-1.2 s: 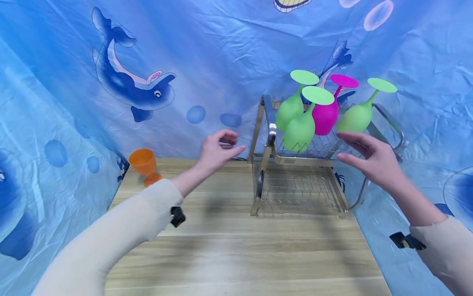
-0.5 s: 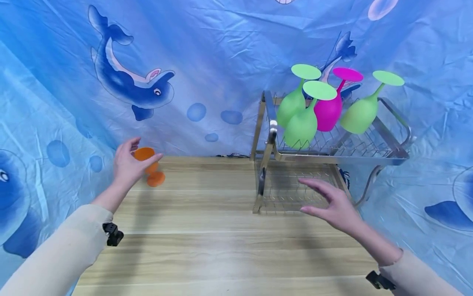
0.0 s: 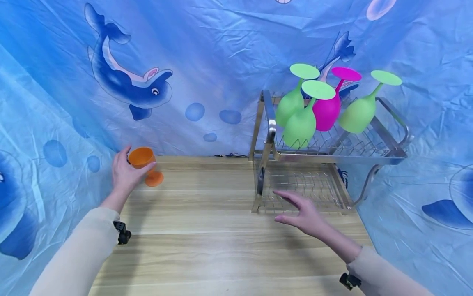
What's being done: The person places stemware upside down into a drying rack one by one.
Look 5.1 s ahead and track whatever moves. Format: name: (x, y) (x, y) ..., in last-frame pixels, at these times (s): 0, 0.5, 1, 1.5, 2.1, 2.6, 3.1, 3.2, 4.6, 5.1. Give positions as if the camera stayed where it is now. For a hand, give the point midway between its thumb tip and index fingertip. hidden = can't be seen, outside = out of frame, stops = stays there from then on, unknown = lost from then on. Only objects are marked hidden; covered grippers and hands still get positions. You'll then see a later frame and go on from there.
orange plastic wine glass: (146, 164) (146, 164) (145, 164) (145, 164) (148, 161) (180, 166) (217, 171) (220, 170) (229, 174) (231, 178)
left hand: (135, 153) (130, 154) (131, 156) (133, 156) (135, 153) (166, 158) (203, 161) (206, 161) (213, 170) (214, 180)
right hand: (271, 206) (261, 211) (256, 212) (253, 213) (247, 212) (233, 198) (227, 187) (227, 187) (236, 182) (238, 183)

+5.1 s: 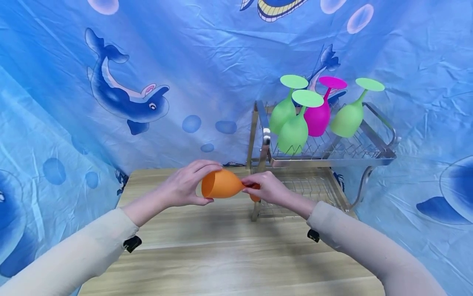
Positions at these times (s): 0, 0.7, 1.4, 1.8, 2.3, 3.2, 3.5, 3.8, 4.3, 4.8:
orange plastic wine glass: (228, 185) (220, 185) (238, 192) (240, 192) (244, 190) (348, 152) (364, 117) (350, 114) (333, 125) (329, 130)
left hand: (212, 188) (198, 189) (217, 197) (221, 198) (228, 198) (260, 140) stops
right hand: (236, 190) (248, 209) (234, 185) (234, 182) (238, 179) (342, 136) (357, 101) (341, 101) (325, 115) (321, 119)

